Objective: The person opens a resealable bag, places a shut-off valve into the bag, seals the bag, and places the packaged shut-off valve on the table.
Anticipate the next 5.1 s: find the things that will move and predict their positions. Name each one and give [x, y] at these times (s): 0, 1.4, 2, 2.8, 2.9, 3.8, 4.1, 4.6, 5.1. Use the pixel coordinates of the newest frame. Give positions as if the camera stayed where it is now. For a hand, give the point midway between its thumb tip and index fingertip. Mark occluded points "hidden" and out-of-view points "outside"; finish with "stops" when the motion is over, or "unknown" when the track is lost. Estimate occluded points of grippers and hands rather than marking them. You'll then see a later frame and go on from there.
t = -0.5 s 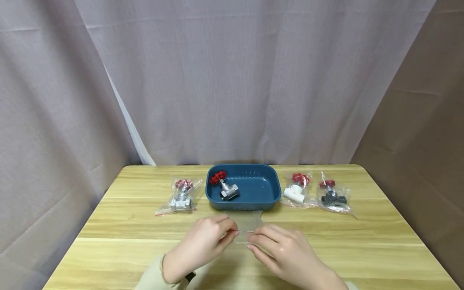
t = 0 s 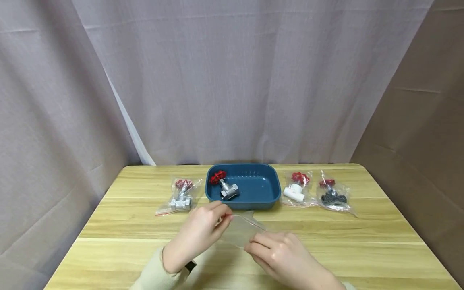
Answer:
steel shut-off valve with red handwheel: [225, 186] [225, 186] [228, 185] [235, 185] [235, 186] [237, 187] [236, 187] [238, 190] [234, 171]
left hand: [239, 216] [239, 186] [243, 192] [251, 181] [250, 181] [248, 186] [249, 186] [250, 191] [245, 172]
right hand: [253, 250] [254, 251] [250, 255] [250, 257] [251, 257] [250, 258] [250, 259] [254, 260] [254, 258]

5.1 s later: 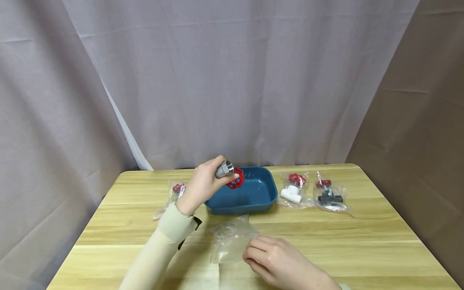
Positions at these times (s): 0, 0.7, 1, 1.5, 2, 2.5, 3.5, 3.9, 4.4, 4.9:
clear resealable plastic bag: [233, 241] [227, 244] [241, 228] [244, 230] [246, 242] [246, 244] [243, 251] [243, 253] [239, 255] [236, 256]
steel shut-off valve with red handwheel: [230, 173] [228, 229] [226, 231] [233, 235] [237, 243] [238, 244] [241, 256] [243, 258] [240, 260] [238, 260]
left hand: [241, 174] [237, 221] [237, 226] [241, 232] [244, 243] [243, 245] [249, 258] [250, 262] [242, 256] [230, 266]
right hand: [251, 260] [251, 250] [253, 253] [248, 257] [243, 264] [244, 265] [250, 272] [251, 275] [254, 273] [252, 257]

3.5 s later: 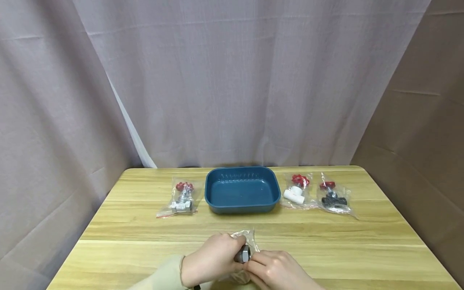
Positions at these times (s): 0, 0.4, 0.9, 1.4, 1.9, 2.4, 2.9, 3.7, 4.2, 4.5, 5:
clear resealable plastic bag: [245, 251] [245, 252] [241, 255] [238, 255] [237, 255] [234, 266] [233, 266] [240, 263] [239, 259] [242, 259] [244, 260]
steel shut-off valve with red handwheel: [243, 255] [245, 258] [242, 260] [240, 260] [241, 261] [243, 265] [241, 269] [245, 267] [242, 264] [245, 264] [244, 260]
left hand: [251, 258] [252, 261] [245, 255] [232, 265] [236, 268] [237, 264] [238, 263] [256, 237] [246, 236] [248, 250] [233, 254]
right hand: [252, 272] [253, 275] [256, 273] [254, 257] [252, 261] [251, 264] [248, 268] [249, 263] [251, 260] [251, 257] [271, 264]

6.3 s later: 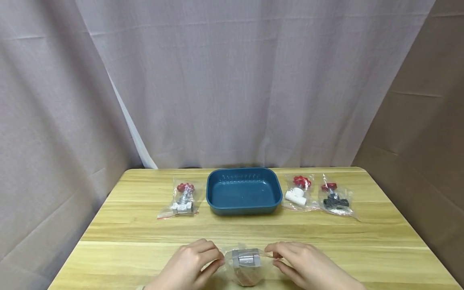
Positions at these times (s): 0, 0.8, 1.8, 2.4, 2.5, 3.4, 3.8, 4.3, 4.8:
clear resealable plastic bag: [246, 265] [247, 265] [248, 266] [250, 266] [251, 266] [253, 267] stops
left hand: [232, 261] [231, 257] [239, 255] [249, 260] [250, 260] [253, 262] [254, 262] [252, 259] [258, 260]

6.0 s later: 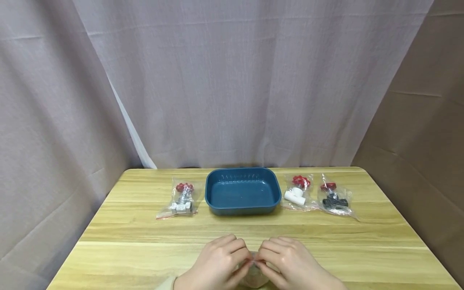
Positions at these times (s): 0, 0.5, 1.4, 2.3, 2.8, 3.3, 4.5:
left hand: [258, 260] [258, 259] [243, 258] [235, 258] [233, 260] [242, 268] [260, 269]
right hand: [262, 261] [262, 261] [273, 259] [282, 259] [285, 260] [276, 270] [266, 264]

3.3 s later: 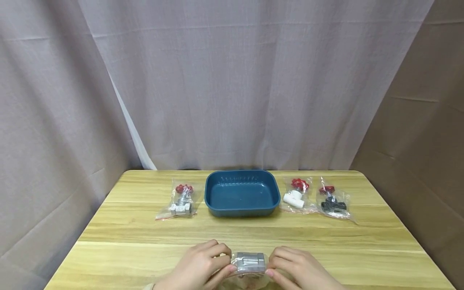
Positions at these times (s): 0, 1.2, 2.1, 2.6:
clear resealable plastic bag: [249, 271] [252, 272] [206, 257] [201, 255]
steel shut-off valve with red handwheel: [250, 267] [250, 269] [216, 262] [209, 263]
left hand: [241, 269] [259, 271] [230, 269] unknown
right hand: [274, 271] [265, 265] [230, 269] [229, 278]

